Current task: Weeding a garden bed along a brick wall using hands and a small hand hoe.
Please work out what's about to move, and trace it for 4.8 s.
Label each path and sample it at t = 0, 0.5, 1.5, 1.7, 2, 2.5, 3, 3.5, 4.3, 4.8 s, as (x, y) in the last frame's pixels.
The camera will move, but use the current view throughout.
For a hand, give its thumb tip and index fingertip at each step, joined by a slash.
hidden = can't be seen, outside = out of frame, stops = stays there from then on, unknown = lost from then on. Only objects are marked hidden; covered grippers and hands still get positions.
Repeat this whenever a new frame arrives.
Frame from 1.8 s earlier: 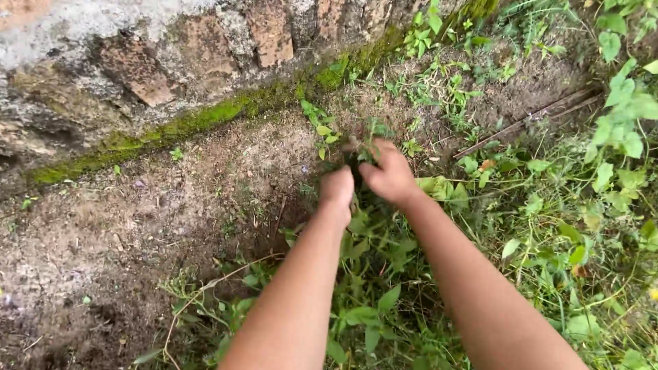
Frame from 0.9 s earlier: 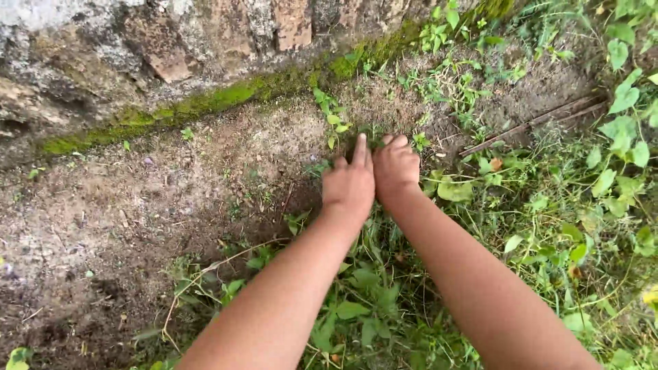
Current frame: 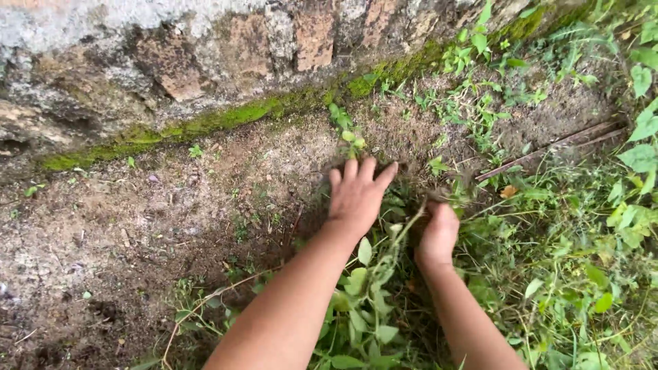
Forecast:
left hand: (371, 183)/(393, 163) (416, 130)/(403, 157) outside/(187, 341) outside outside outside outside outside outside outside
right hand: (440, 199)/(428, 198) (427, 181)/(418, 182) (269, 301)/(256, 272) outside/(91, 365) outside outside outside outside outside outside

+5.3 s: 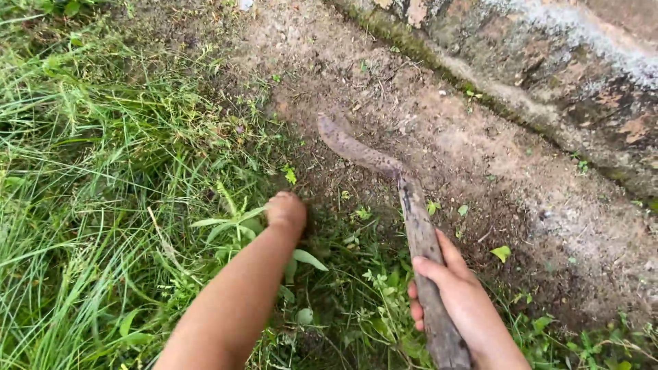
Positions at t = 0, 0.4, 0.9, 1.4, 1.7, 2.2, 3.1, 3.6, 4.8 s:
small wooden-handled hand hoe: (416, 218) (364, 232) (369, 226) (374, 230) (371, 181) (372, 168) (394, 284) (367, 207) (310, 230)
left hand: (290, 216)/(282, 202) (289, 211)/(287, 212) (292, 217)/(289, 216) (284, 216)/(284, 216) (287, 219)/(288, 220) (286, 219)/(286, 220) (302, 241)/(287, 252) (283, 230)/(268, 211) (264, 252)/(261, 246)
right hand: (415, 256)/(429, 231) (358, 279)/(387, 239) (376, 264)/(392, 218) (384, 259)/(394, 218) (367, 228)/(388, 182) (368, 210)/(388, 161) (407, 305)/(404, 261) (375, 250)/(386, 237) (333, 278)/(332, 204)

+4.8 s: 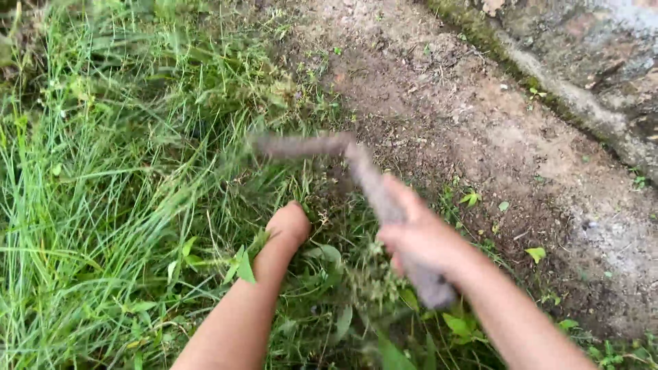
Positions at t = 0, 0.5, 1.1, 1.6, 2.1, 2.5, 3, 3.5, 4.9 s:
small wooden-handled hand hoe: (374, 187) (410, 197) (424, 240) (526, 200) (479, 247) (510, 231) (475, 267) (485, 284) (468, 215)
left hand: (299, 218)/(296, 214) (302, 238)/(302, 232) (284, 261)/(280, 257) (428, 223)/(427, 197) (388, 223)/(384, 224) (388, 230)/(386, 230) (387, 238)/(382, 240) (383, 252)/(375, 247) (372, 195)/(369, 197)
right hand: (381, 239)/(388, 175) (416, 258)/(423, 202) (440, 301)/(446, 240) (517, 240)/(540, 200) (483, 295)/(513, 246) (502, 281)/(531, 234) (476, 340)/(494, 281) (500, 345)/(508, 290) (468, 270)/(483, 226)

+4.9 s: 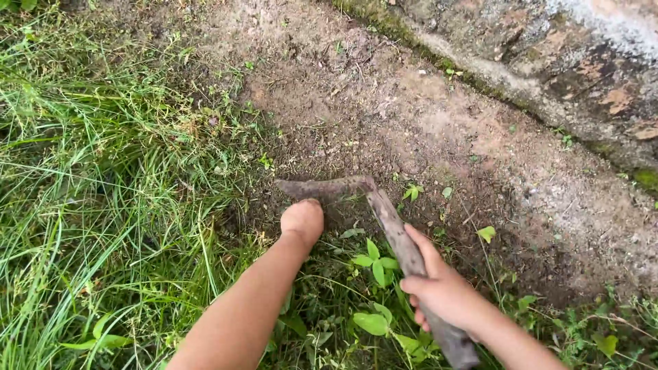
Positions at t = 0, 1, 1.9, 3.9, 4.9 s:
small wooden-handled hand hoe: (391, 226) (392, 260) (403, 269) hidden (626, 332)
left hand: (311, 212)/(309, 213) (311, 253)/(313, 256) (324, 271)/(322, 270) (439, 302)/(429, 293) outside/(396, 351)
right hand: (397, 287)/(409, 232) (404, 304)/(407, 245) (416, 319)/(422, 258) unknown

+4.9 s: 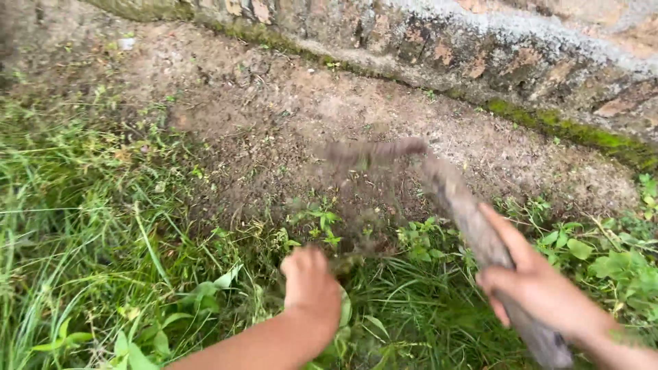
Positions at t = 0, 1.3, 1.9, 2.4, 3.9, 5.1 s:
small wooden-handled hand hoe: (461, 206) (408, 215) (349, 246) (348, 299) (301, 270) (314, 229)
left hand: (322, 311)/(320, 275) (306, 226)/(270, 214) (287, 283)/(287, 283) (312, 329)/(311, 326) (236, 286)/(238, 288) (243, 294)/(245, 298)
right hand: (479, 288)/(479, 219) (401, 260)/(417, 207) (353, 290)/(366, 239) (367, 336)/(373, 295) (301, 301)/(319, 259) (309, 284)/(333, 231)

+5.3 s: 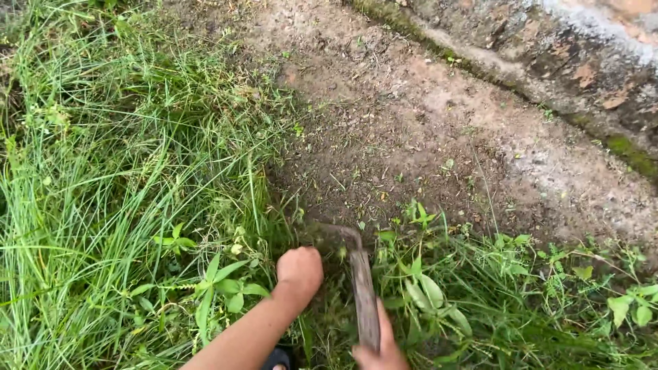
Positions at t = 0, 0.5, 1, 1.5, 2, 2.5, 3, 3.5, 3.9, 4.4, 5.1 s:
small wooden-handled hand hoe: (362, 283) (392, 250) (253, 281) (403, 231) (383, 169) (379, 171) (379, 155) (345, 177) (322, 239) (313, 230) (358, 213)
tuft of long grass: hidden hidden hidden (266, 219) (267, 220) (268, 227) (271, 224) (272, 227) (272, 230) (275, 233) (263, 246)
left hand: (309, 265)/(310, 269) (206, 277)/(190, 292) (190, 250)/(153, 244) (317, 254)/(324, 234) (256, 239)/(255, 234) (261, 252)/(260, 245) (265, 251)/(264, 245) (269, 256)/(268, 250) (264, 262)/(265, 259) (267, 270)/(267, 267) (259, 268)/(258, 270)
right hand: (369, 336)/(390, 286) (402, 301)/(407, 260) (263, 352)/(281, 292) (398, 272)/(405, 250) (347, 225)/(388, 194) (342, 228)/(372, 212) (340, 216)/(360, 203) (320, 226)/(345, 214) (313, 275)/(326, 269) (303, 266)/(325, 255) (326, 278)/(354, 256)

